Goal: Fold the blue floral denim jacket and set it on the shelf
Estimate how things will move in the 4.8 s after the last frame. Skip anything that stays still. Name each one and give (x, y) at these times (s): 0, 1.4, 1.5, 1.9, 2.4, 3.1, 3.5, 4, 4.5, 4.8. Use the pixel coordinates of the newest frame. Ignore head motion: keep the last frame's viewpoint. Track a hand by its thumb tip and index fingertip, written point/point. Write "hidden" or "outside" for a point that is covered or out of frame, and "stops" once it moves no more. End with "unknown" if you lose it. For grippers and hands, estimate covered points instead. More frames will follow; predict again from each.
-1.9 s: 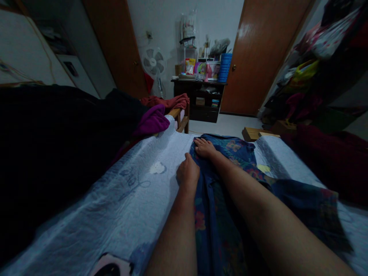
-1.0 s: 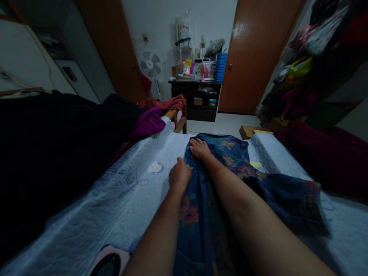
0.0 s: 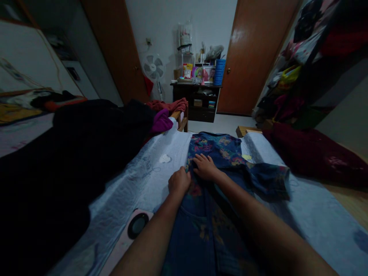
blue floral denim jacket: (217, 182) (222, 211) (221, 212) (222, 211) (223, 205) (225, 199) (223, 197) (220, 194) (219, 191) (217, 192)
left hand: (188, 173)/(185, 173) (186, 228)/(186, 207) (187, 228)/(186, 207) (191, 231)/(190, 209) (197, 222)/(201, 210) (200, 165)/(203, 162) (205, 166)/(205, 160) (206, 169)/(210, 162) (210, 166)/(210, 163) (202, 163)/(207, 161)
right hand: (194, 170)/(192, 160) outside/(191, 238) outside/(192, 244) outside/(195, 269) (240, 240)/(230, 236) (273, 177)/(279, 167) (276, 172)/(274, 170) (297, 148)/(296, 146) (219, 164)/(219, 165) (220, 162)/(218, 161)

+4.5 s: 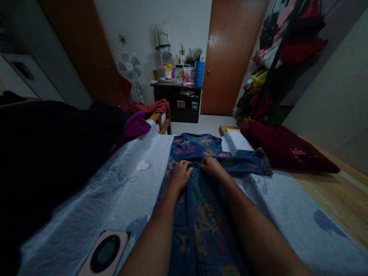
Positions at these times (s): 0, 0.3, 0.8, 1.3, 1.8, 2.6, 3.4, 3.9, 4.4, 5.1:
left hand: (192, 168)/(193, 165) (184, 166)/(189, 164) (186, 175)/(191, 169) (189, 168)/(187, 171) (188, 168)/(187, 171) (181, 168)/(185, 164) (191, 169)/(190, 166) (188, 171)/(190, 168) (188, 168)/(189, 169) (188, 169)/(188, 161)
right hand: (201, 165)/(201, 166) (202, 164)/(200, 162) (201, 165)/(198, 163) (189, 176)/(192, 181) (185, 180)/(191, 183) (189, 175)/(190, 175) (201, 168)/(199, 164) (203, 166)/(201, 168) (206, 146)/(207, 145) (202, 150)/(206, 141)

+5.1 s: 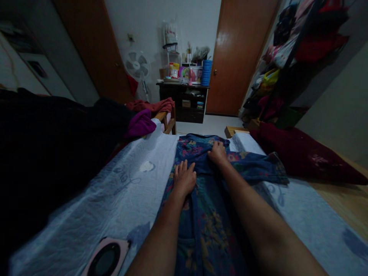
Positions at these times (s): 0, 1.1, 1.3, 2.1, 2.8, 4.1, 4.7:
left hand: (194, 172)/(193, 164) (190, 167)/(188, 161) (191, 168)/(187, 161) (195, 148)/(192, 143) (191, 148)/(189, 143) (202, 150)/(196, 143) (204, 151)/(197, 144)
right hand: (209, 152)/(213, 143) (203, 160)/(207, 153) (203, 160)/(207, 153) (203, 161)/(207, 153) (217, 158)/(217, 155) (253, 160)/(251, 159) (269, 164)/(273, 165)

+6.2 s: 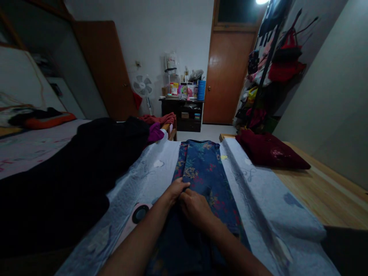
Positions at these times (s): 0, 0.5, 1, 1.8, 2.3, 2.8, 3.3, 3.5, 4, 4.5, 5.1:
left hand: (193, 183)/(191, 181) (187, 200)/(183, 186) (182, 213)/(183, 197) (177, 214)/(179, 202) (180, 221)/(183, 206) (187, 224)/(191, 224) (191, 175)/(196, 173) (192, 164)/(196, 162) (194, 160)/(194, 157) (194, 159)/(195, 157) (190, 156)/(192, 155)
right hand: (183, 203)/(179, 202) (194, 234)/(188, 212) (208, 214)/(201, 200) (207, 225)/(200, 223) (209, 220)/(203, 221) (209, 220)/(205, 222) (211, 177)/(209, 177) (212, 170)/(208, 168) (207, 172)/(206, 167) (203, 169)/(204, 170) (205, 167)/(204, 168)

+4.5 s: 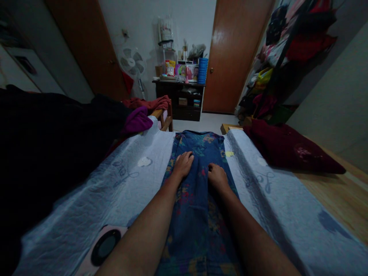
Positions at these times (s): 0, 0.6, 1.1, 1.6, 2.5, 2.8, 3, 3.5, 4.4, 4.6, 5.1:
blue floral denim jacket: (197, 190) (197, 190) (198, 191) (198, 191) (197, 191) (196, 190) (196, 190) (196, 192) (198, 199) (199, 202) (200, 203)
left hand: (192, 157)/(194, 153) (187, 153)/(190, 151) (193, 160)/(192, 154) (195, 159)/(190, 153) (196, 158)/(192, 152) (194, 150)/(188, 143) (193, 146)/(187, 139) (190, 142)/(188, 138) (196, 206)/(195, 189) (198, 224)/(194, 198) (194, 244)/(194, 213)
right hand: (204, 170)/(205, 172) (206, 168)/(205, 169) (203, 171)/(203, 163) (205, 170)/(204, 169) (196, 177)/(202, 163) (196, 177)/(202, 163) (196, 177)/(202, 164) (195, 177)/(202, 163) (196, 178)/(197, 165) (196, 189)/(198, 174) (202, 214)/(197, 198)

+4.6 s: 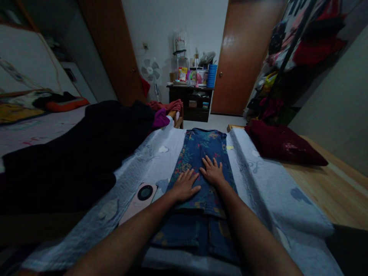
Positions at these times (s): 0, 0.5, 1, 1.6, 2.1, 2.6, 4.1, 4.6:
left hand: (201, 187)/(199, 174) (197, 198)/(198, 182) (200, 201)/(199, 183) (201, 201)/(196, 182) (200, 201)/(198, 183) (199, 202)/(197, 182) (203, 206)/(203, 192) (202, 207)/(203, 193)
right hand: (200, 168)/(203, 159) (204, 182)/(201, 173) (205, 178)/(205, 169) (201, 170)/(206, 161) (201, 187)/(206, 175) (210, 202)/(205, 193) (208, 201)/(205, 190) (208, 211)/(209, 195)

